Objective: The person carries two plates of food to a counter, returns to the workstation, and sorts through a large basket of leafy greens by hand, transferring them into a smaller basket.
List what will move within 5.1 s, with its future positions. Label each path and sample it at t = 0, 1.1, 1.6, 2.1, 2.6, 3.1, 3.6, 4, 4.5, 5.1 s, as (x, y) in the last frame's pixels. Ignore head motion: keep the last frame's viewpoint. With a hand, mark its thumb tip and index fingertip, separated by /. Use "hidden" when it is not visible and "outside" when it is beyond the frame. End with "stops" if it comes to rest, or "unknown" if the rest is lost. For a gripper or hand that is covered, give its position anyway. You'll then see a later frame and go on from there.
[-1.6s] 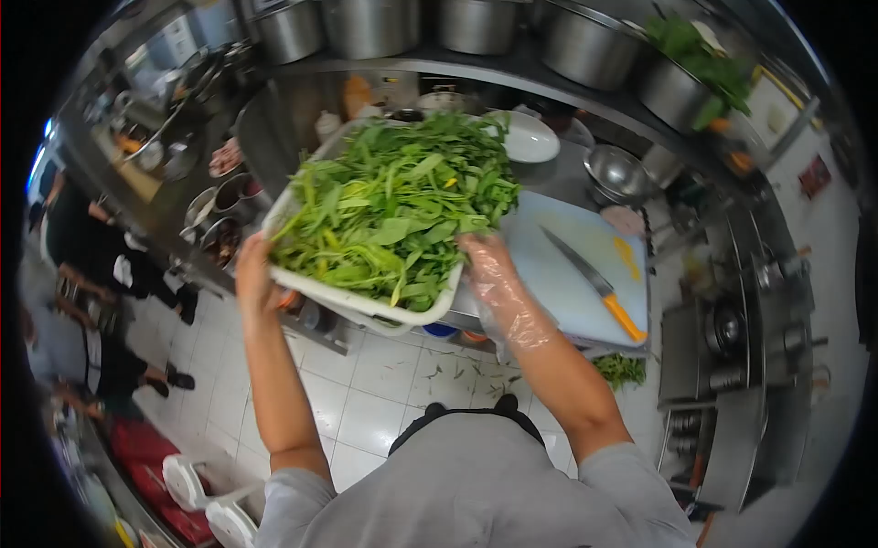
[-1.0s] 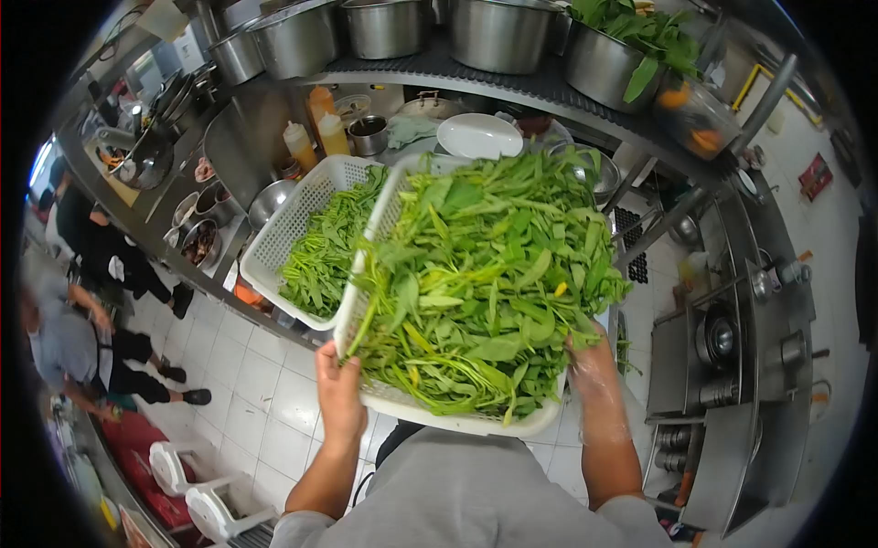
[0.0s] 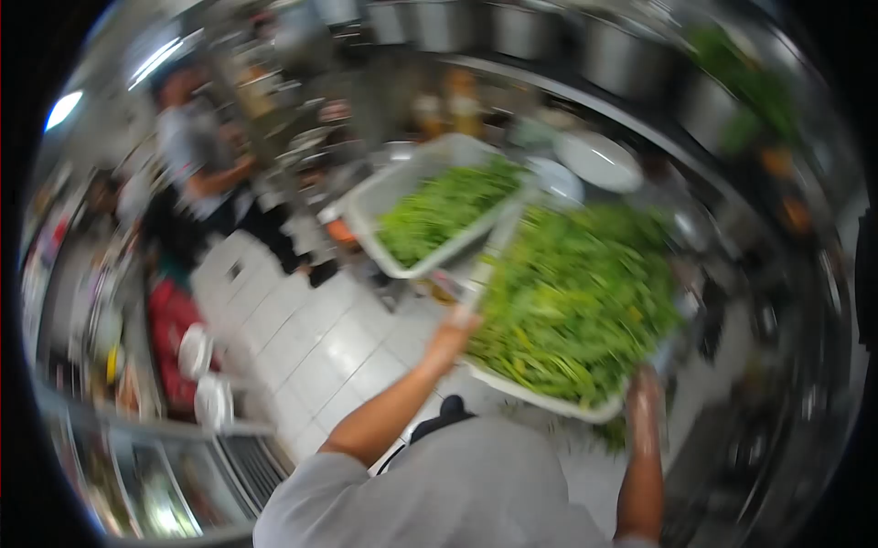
bunch of leafy green sprigs: hidden hidden hidden hidden hidden hidden hidden hidden (683, 499) (654, 456)
left hand: (475, 314)/(473, 307) (486, 310)/(491, 297) (504, 310)/(511, 297) (524, 315)/(513, 302) (549, 271)/(549, 260) (590, 323)/(595, 301) (598, 331)/(599, 319) (651, 412)/(660, 408) (653, 362)/(659, 341) (592, 271)/(595, 262)
right hand: (632, 373)/(635, 366) (644, 387)/(657, 372) (637, 385)/(647, 372) (657, 401)/(663, 387) (622, 390)/(628, 371) (652, 306)/(652, 302) (649, 352)/(650, 345) (668, 413)/(672, 411) (725, 498)/(720, 497) (692, 430)/(689, 424)

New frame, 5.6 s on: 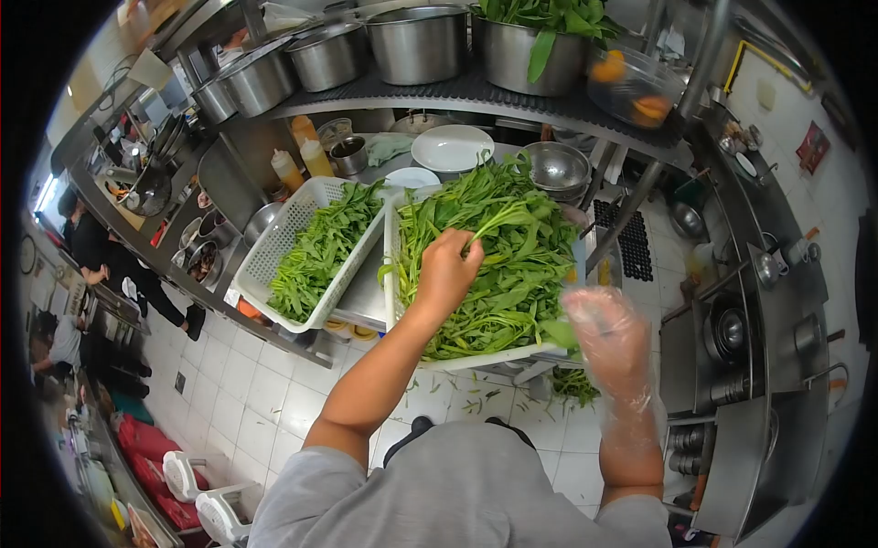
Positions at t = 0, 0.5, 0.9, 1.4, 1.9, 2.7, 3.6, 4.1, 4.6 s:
bunch of leafy green sprigs: (560, 330) (623, 317) (654, 309) (693, 411) (665, 394) (564, 377) (561, 297) (562, 286) (591, 324)
left hand: (478, 241)/(473, 237) (529, 303)/(526, 288) (623, 313)/(624, 300) (459, 258)/(453, 259) (472, 321)/(474, 314) (460, 257)/(457, 282) (419, 245)/(445, 259) (504, 274)/(498, 264) (486, 251)/(484, 250)
right hand: (574, 307)/(576, 296) (548, 284)/(547, 284) (683, 271)/(678, 252) (751, 380)/(743, 372) (716, 330)/(707, 330) (568, 322)/(570, 308) (568, 238)/(565, 240) (583, 234)/(574, 232) (628, 252)/(620, 256)

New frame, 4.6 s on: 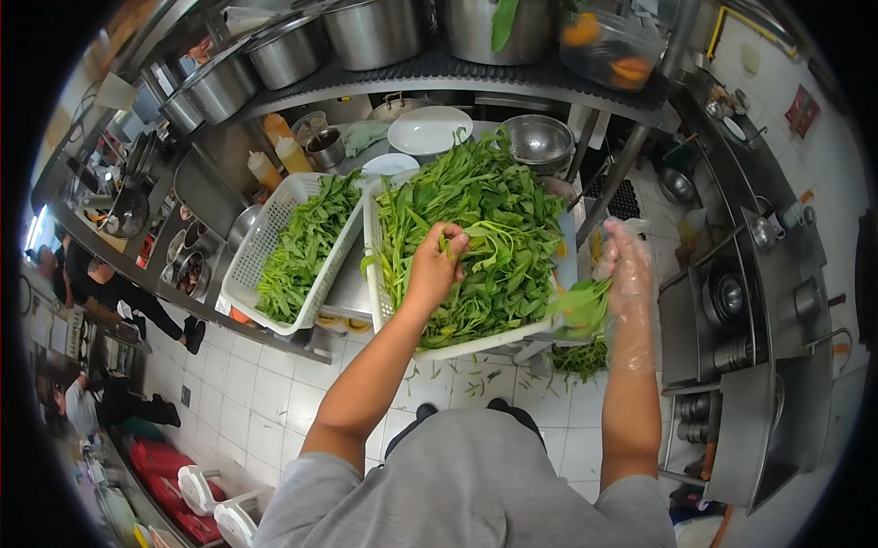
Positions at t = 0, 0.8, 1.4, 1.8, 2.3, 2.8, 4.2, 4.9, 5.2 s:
bunch of leafy green sprigs: (583, 301) (532, 319) (550, 347) (513, 321) (512, 289) (519, 292) (513, 308) (488, 328) (565, 300)
handful of green stalks: hidden hidden hidden hidden hidden (475, 287) (454, 268) (463, 267) (445, 262)
left hand: (466, 233)/(464, 232) (421, 244)/(424, 250) (400, 263)/(404, 259) (442, 272)/(442, 270) (415, 266)/(412, 267) (487, 288)/(489, 277) (449, 274)/(453, 268) (440, 279)/(451, 277) (421, 278)/(430, 272)
right hand: (618, 223)/(609, 228) (504, 242)/(519, 259) (542, 280)/(540, 274) (488, 263)/(483, 250) (504, 225)/(496, 231) (538, 213)/(523, 213) (507, 238)/(505, 245) (482, 278)/(475, 273) (599, 257)/(589, 258)

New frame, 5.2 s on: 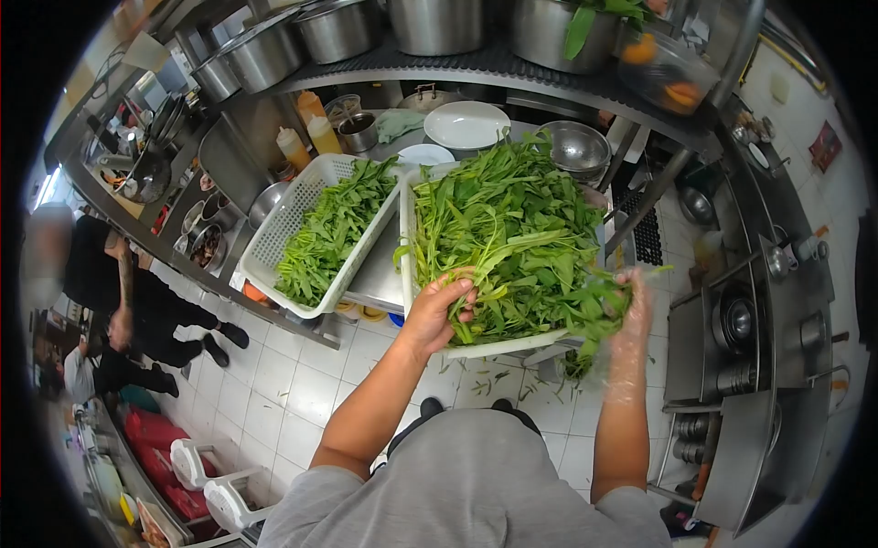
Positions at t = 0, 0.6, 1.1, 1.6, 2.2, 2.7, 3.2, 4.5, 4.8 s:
bunch of leafy green sprigs: (598, 310) (628, 361) (663, 394) (691, 404) (664, 379) (373, 237) hidden hidden hidden
handful of green stalks: (491, 260) (525, 267) (646, 285) (682, 309) hidden hidden hidden hidden hidden
left hand: (466, 275)/(474, 269) (511, 287)/(510, 280) (635, 287)/(635, 286) (670, 316)/(670, 311) (618, 328)/(617, 318) (328, 380)/(335, 368) (310, 376)/(317, 367) (472, 273)/(468, 265) (475, 265)/(472, 248)
right hand: (635, 271)/(626, 271) (650, 320)/(646, 311) (690, 350)/(683, 342) (710, 367)/(705, 366) (664, 325)/(664, 327) (306, 224)/(331, 205) (294, 165)/(300, 148) (608, 351)/(595, 345) (561, 354)/(553, 340)

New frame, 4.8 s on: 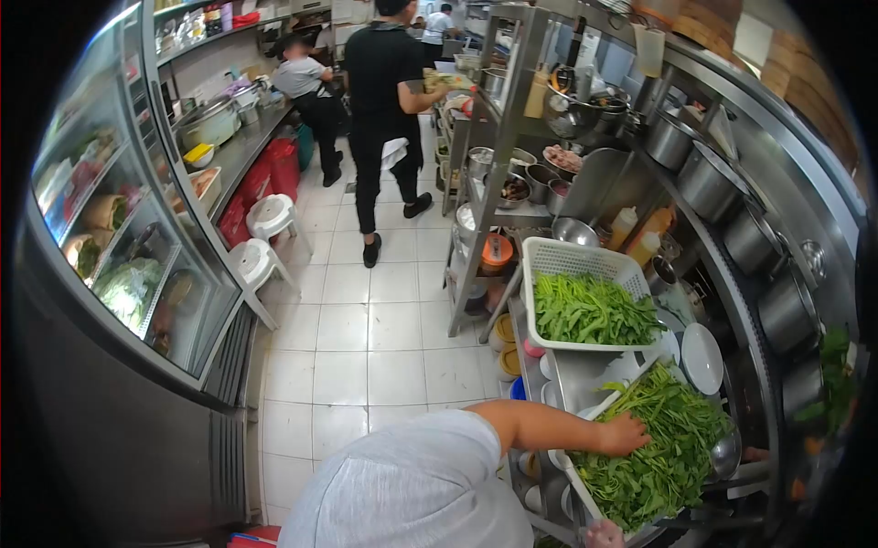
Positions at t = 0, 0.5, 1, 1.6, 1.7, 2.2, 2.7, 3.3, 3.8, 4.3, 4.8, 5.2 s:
long green stalks with yellowed leaves: hidden (666, 382) (664, 451) (665, 475) (664, 469) (642, 458) (643, 467) (645, 478) (655, 473) (665, 527) outside hidden
bunch of leafy green sprigs: hidden hidden hidden hidden hidden (721, 540) (684, 511) (656, 501) outside outside outside outside
left hand: (628, 445)/(639, 435) (680, 414)/(682, 405) (648, 451)/(644, 445) (648, 470)/(642, 464) (647, 468)/(642, 462) (642, 452)/(632, 455) (644, 461)/(636, 462) (631, 483)/(635, 477) (654, 468)/(656, 469) (669, 523)/(677, 522) outside (639, 422)/(650, 415)
right hand: (592, 539)/(596, 528) (590, 519)/(588, 508) (600, 532)/(604, 524) (688, 491)/(694, 486) (680, 493)/(684, 492) (757, 527)/(755, 522) (669, 514)/(674, 508) (655, 499)/(655, 502) outside outside outside outside

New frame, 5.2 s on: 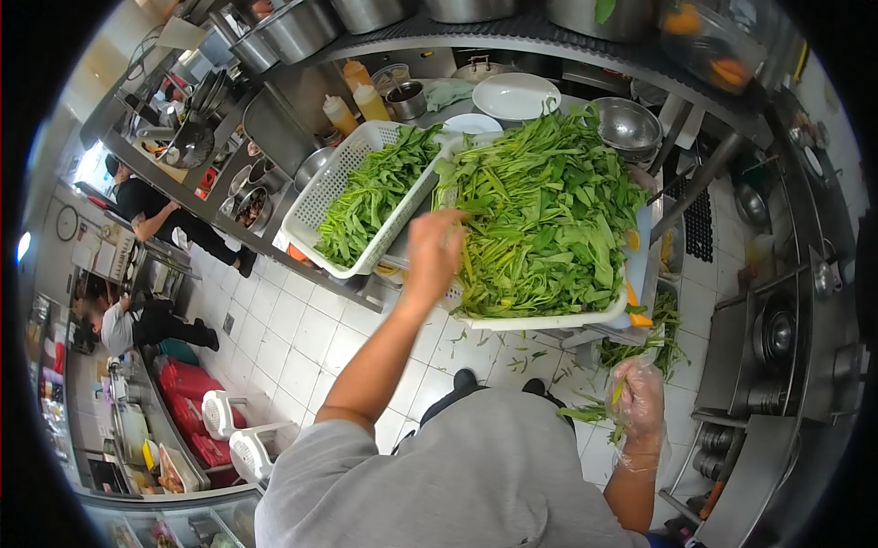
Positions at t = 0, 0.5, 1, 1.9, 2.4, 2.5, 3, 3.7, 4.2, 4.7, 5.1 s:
bunch of leafy green sprigs: (594, 410) (553, 387) (576, 366) (687, 347) (729, 431) (708, 430) (686, 393) (630, 291) (613, 291) (652, 343) (686, 311)
leafy green stalk: (447, 185) (426, 180) (546, 246) (657, 323) hidden hidden hidden hidden hidden hidden hidden
green stalk with pointed leaves: hidden hidden hidden hidden hidden (507, 143) (510, 106) (607, 237) (608, 243) (623, 252) (624, 315)
left hand: (462, 228)/(460, 212) (414, 225)/(418, 222) (510, 245)/(510, 256) (643, 317)/(633, 319) (526, 166)/(534, 156) (501, 161)/(503, 144) (486, 144)/(490, 151) (562, 249)/(568, 270) (582, 276)/(587, 288) (588, 288)/(587, 296) (610, 320)/(607, 322)
right hand: (632, 364)/(622, 372) (571, 351)/(563, 350) (583, 350)/(584, 337) (726, 317)/(723, 323) (779, 424)/(766, 415) (777, 407)/(763, 402) (739, 346)/(730, 347) (612, 291)/(613, 280) (597, 294)/(599, 282) (675, 286)/(680, 281) (642, 320)/(644, 308)

